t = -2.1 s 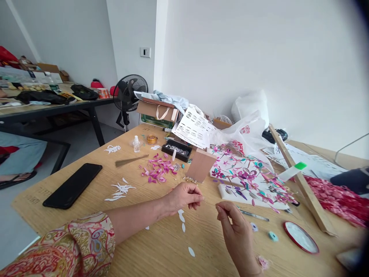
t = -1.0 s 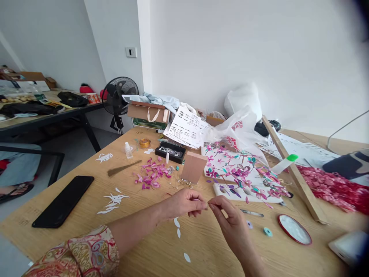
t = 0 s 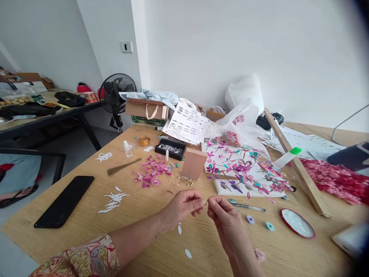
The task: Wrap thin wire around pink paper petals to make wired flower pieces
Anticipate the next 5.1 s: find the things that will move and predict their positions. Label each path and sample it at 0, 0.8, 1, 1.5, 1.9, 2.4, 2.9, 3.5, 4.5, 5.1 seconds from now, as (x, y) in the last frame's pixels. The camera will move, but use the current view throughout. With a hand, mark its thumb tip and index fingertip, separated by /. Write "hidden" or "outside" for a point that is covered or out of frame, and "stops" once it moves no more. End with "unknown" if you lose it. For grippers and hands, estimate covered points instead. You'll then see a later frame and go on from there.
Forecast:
thin wire strand: (206, 202) (205, 207) (207, 210) (210, 213) (212, 212) (212, 211) (210, 206) (216, 212) (237, 204) (230, 194)
left hand: (205, 199)/(204, 207) (209, 209)/(207, 216) (210, 210)/(207, 213) (211, 207)/(206, 212) (212, 204)/(207, 210) (211, 203)/(206, 211) (208, 195)/(207, 205) (217, 205)/(209, 213) (216, 195)/(224, 194) (221, 190)/(223, 185)
right hand: (211, 199)/(211, 206) (208, 204)/(208, 210) (208, 209)/(211, 218) (210, 218)/(214, 225) (214, 218)/(216, 227) (215, 217)/(217, 226) (214, 213)/(215, 223) (218, 215)/(220, 226) (240, 204)/(237, 208) (232, 194)/(229, 197)

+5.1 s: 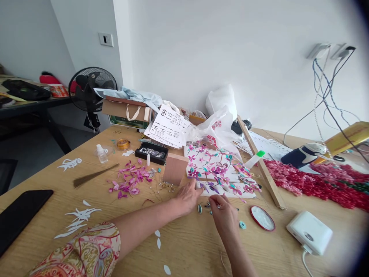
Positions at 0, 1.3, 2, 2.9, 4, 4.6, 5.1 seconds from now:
thin wire strand: (209, 198) (206, 190) (205, 188) (203, 188) (202, 189) (202, 189) (211, 184)
right hand: (211, 197)/(208, 200) (209, 191)/(206, 192) (207, 190)/(205, 194) (204, 190)/(204, 193) (204, 190)/(202, 193) (204, 190)/(202, 194) (214, 185)/(212, 188)

